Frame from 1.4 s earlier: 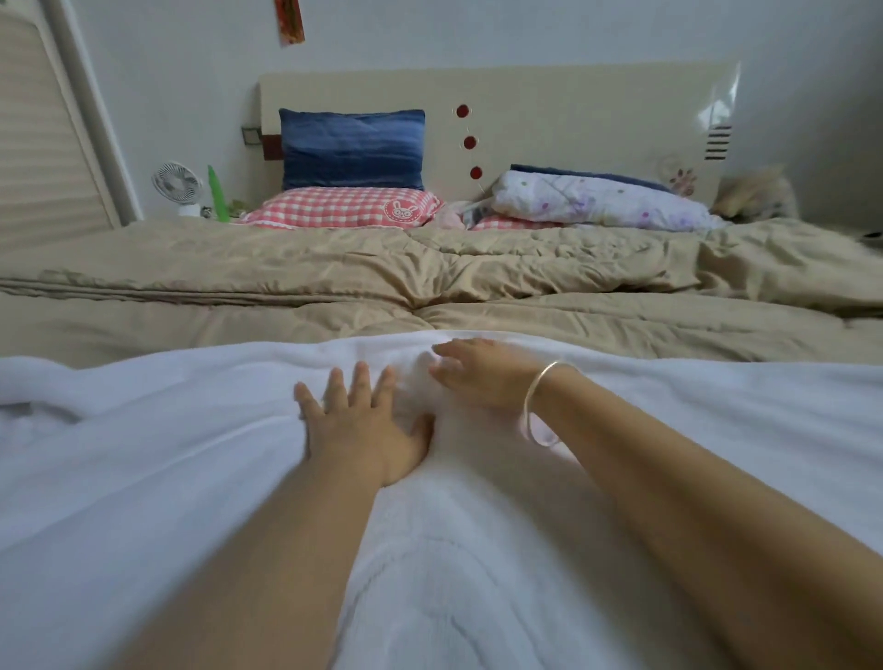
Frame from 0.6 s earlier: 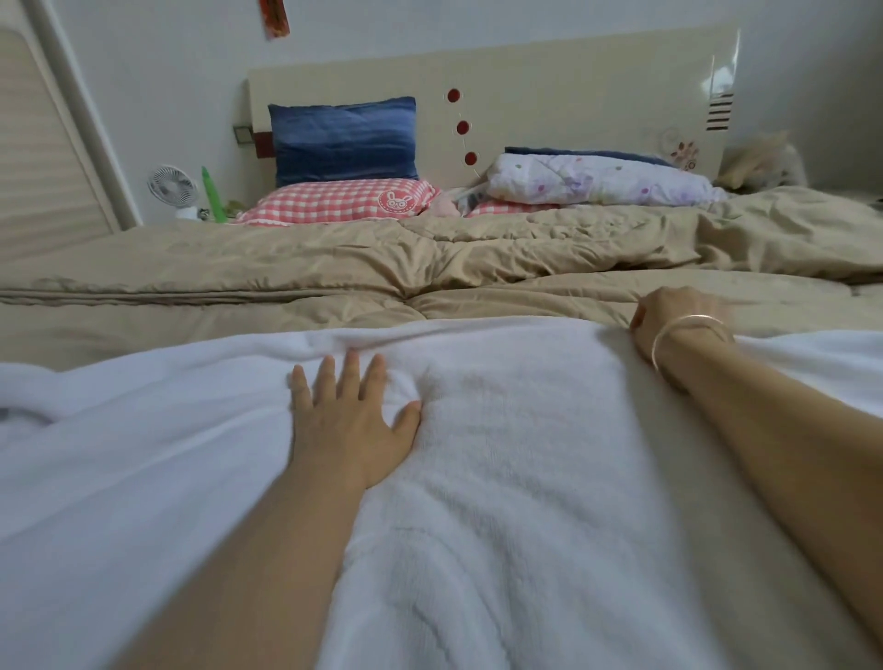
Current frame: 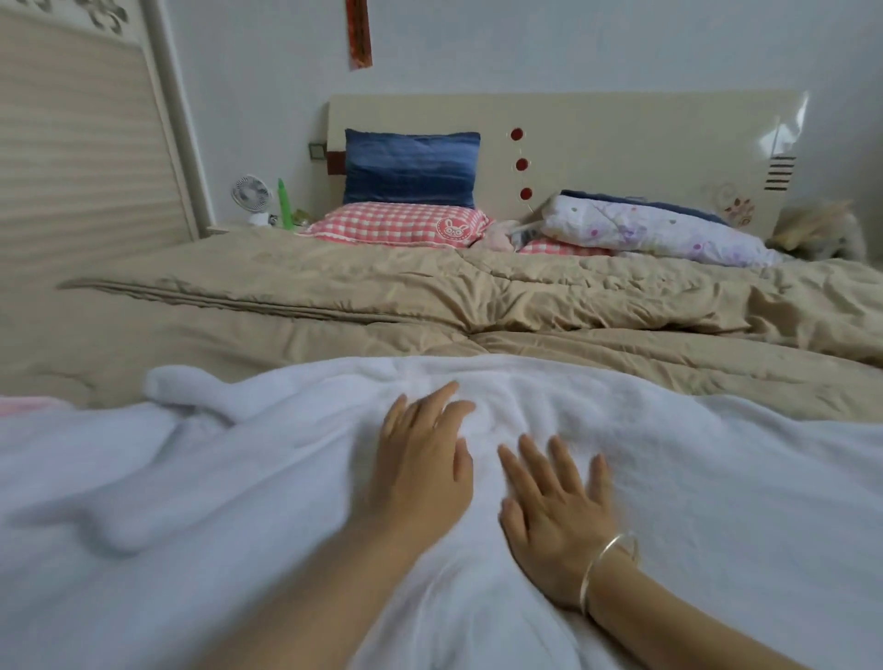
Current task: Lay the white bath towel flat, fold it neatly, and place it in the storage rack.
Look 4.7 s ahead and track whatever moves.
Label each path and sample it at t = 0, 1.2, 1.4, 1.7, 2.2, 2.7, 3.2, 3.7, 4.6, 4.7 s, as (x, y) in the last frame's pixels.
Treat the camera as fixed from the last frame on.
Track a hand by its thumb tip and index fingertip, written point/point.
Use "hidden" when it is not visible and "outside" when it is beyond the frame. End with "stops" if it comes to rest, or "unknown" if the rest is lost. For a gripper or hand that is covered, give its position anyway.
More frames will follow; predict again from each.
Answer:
white bath towel: (455, 553) outside outside hidden hidden hidden hidden hidden hidden hidden
right hand: (513, 507)/(504, 442) outside outside outside outside unknown

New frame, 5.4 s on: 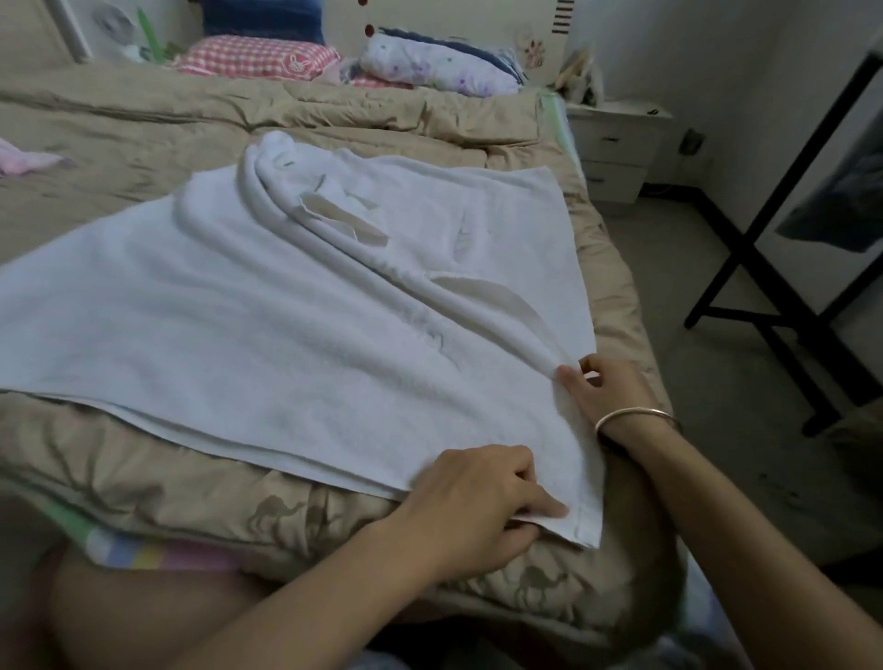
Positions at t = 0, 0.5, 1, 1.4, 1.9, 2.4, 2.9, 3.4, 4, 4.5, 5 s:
white bath towel: (352, 297) (340, 300) (288, 283) (263, 279) (198, 276) (239, 287) (289, 306) (320, 284) (354, 237) (373, 212) (430, 220)
left hand: (545, 520)/(573, 503) (505, 432)/(525, 427) outside outside outside (165, 328)/(169, 289) (244, 340)/(249, 313) (290, 246)/(301, 235) (369, 202)/(384, 196) (439, 182)/(447, 178) (449, 185)/(451, 184)
right hand: (562, 364)/(566, 377) (507, 365)/(516, 330) (107, 365)/(120, 375) (40, 376)/(69, 375) outside (192, 425)/(233, 373) (413, 334)/(405, 340) (337, 209)/(376, 245) (468, 175)/(470, 177) (526, 180)/(528, 190) (525, 203)/(538, 206)

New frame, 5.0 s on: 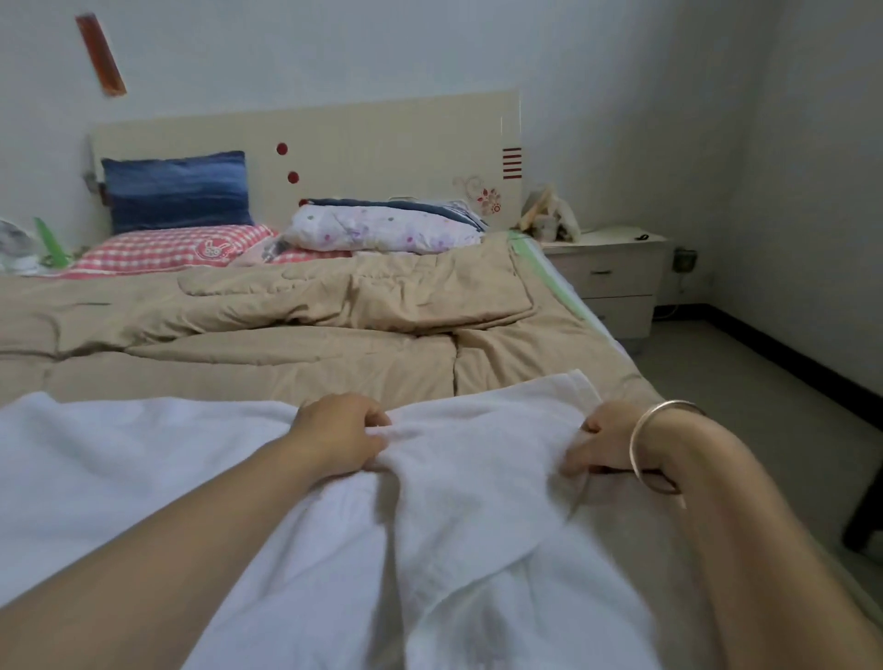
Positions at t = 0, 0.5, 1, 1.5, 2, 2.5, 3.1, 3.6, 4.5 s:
white bath towel: (345, 539) (380, 529) (366, 534) (375, 526) (392, 518) (378, 554) outside hidden hidden
left hand: (384, 436)/(390, 428) (456, 431)/(462, 437) (396, 447)/(396, 459) (380, 411)/(354, 417) (372, 322)/(367, 322) (454, 464)/(463, 454) outside/(487, 582) unknown
right hand: (558, 464)/(585, 457) (579, 374)/(578, 384) (575, 384)/(574, 386) (578, 368)/(577, 366) (592, 323)/(597, 324) (581, 367)/(594, 366) outside outside unknown

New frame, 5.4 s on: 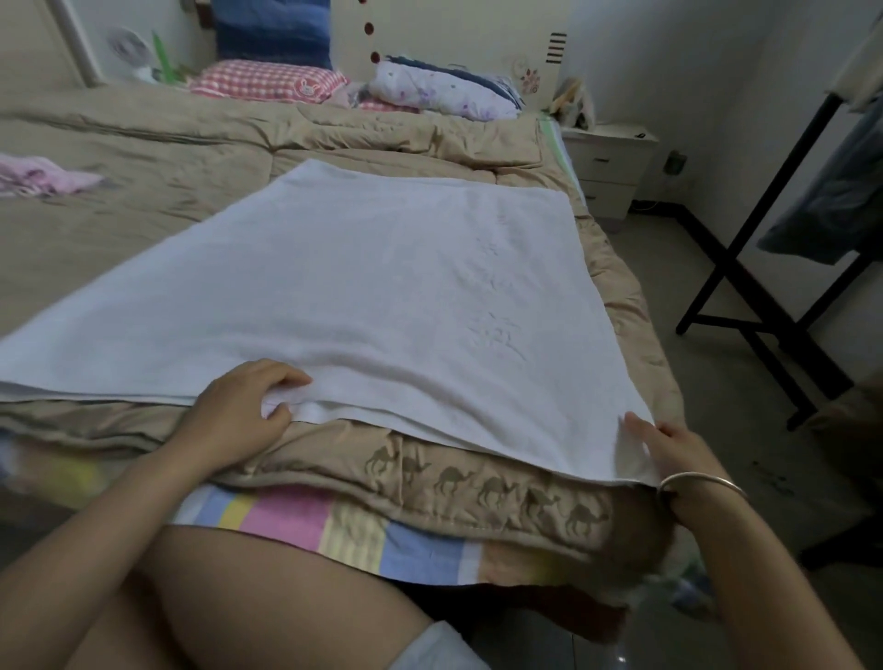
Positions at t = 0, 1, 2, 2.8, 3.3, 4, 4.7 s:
white bath towel: (373, 290) (381, 293) (373, 283) (344, 276) (306, 261) (366, 244) (372, 225)
left hand: (286, 407)/(310, 387) (252, 415)/(265, 410) (319, 377)/(316, 345) (11, 408)/(44, 374) outside (298, 238)/(302, 222) (345, 169)/(348, 179)
right hand: (627, 413)/(625, 432) (645, 417)/(626, 455) (514, 374)/(542, 347) (87, 384)/(123, 362) (102, 281)/(126, 300) (350, 226)/(358, 220) (396, 168)/(398, 181)

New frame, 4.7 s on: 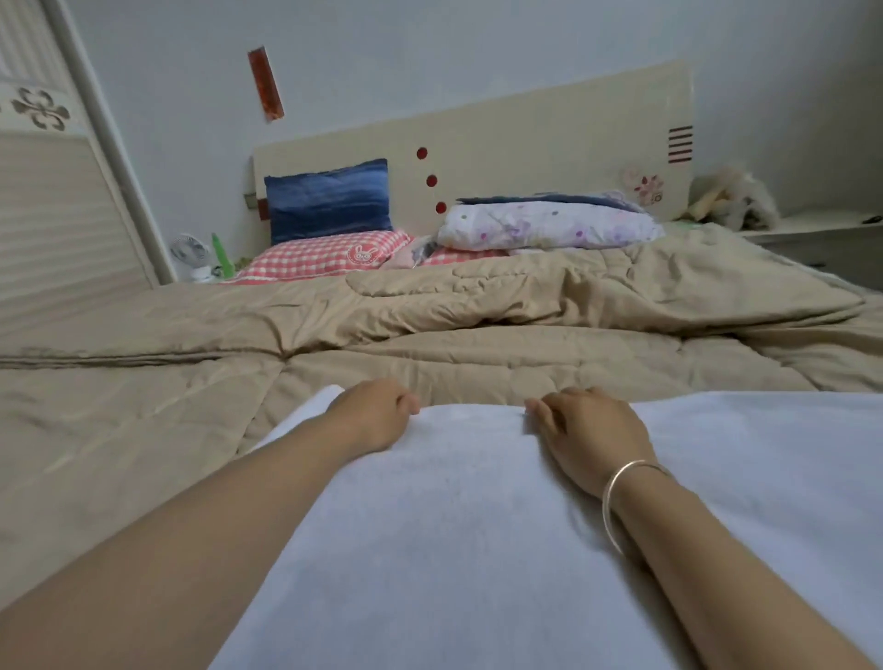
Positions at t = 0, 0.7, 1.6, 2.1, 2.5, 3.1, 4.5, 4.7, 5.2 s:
white bath towel: (483, 539) (512, 558) (511, 564) (510, 582) outside hidden hidden hidden hidden
left hand: (406, 394)/(415, 409) (343, 387)/(358, 376) (305, 387)/(296, 361) (263, 428)/(288, 411) outside unknown
right hand: (533, 387)/(535, 408) (539, 424)/(533, 425) (525, 395)/(539, 388) (540, 380)/(553, 364) outside unknown

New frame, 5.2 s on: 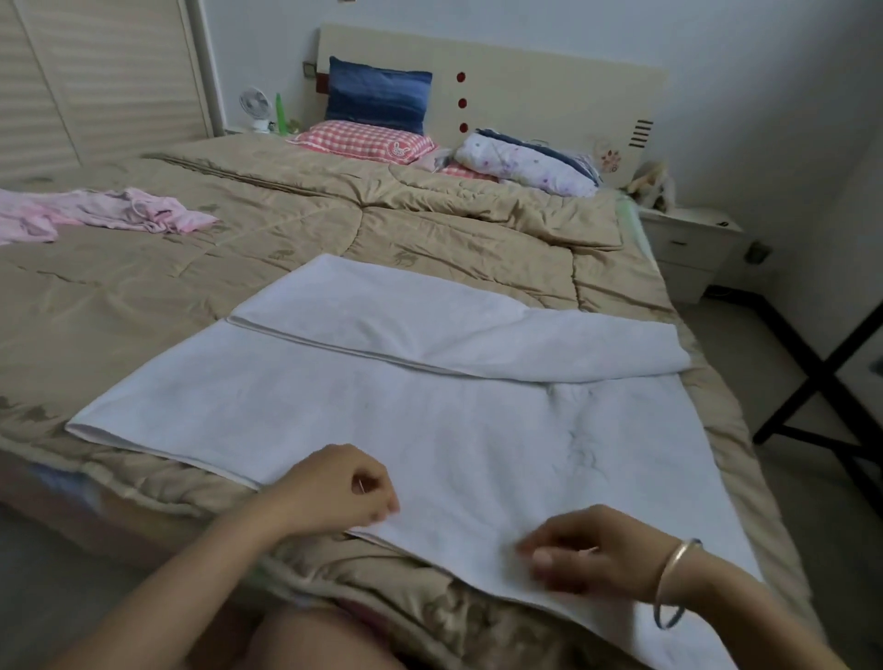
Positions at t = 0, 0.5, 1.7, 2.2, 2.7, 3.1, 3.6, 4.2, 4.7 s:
white bath towel: (455, 394) (482, 390) (512, 410) (509, 417) (479, 404) (444, 387) (430, 384) (419, 389) (440, 400)
left hand: (396, 489)/(401, 507) (475, 376)/(485, 372) (502, 392)/(502, 398) (485, 400)/(483, 405) (316, 341)/(321, 344) (264, 309)/(261, 322) (239, 334)/(231, 336) (190, 463)/(240, 441) (122, 437)/(141, 415)
right hand: (529, 557)/(519, 555) (680, 387)/(671, 379) (691, 423)/(692, 437) (696, 448)/(728, 425) (424, 395)/(426, 357) (368, 362)/(367, 335) (327, 362)/(344, 347) (322, 535)/(307, 479) (395, 517)/(382, 500)

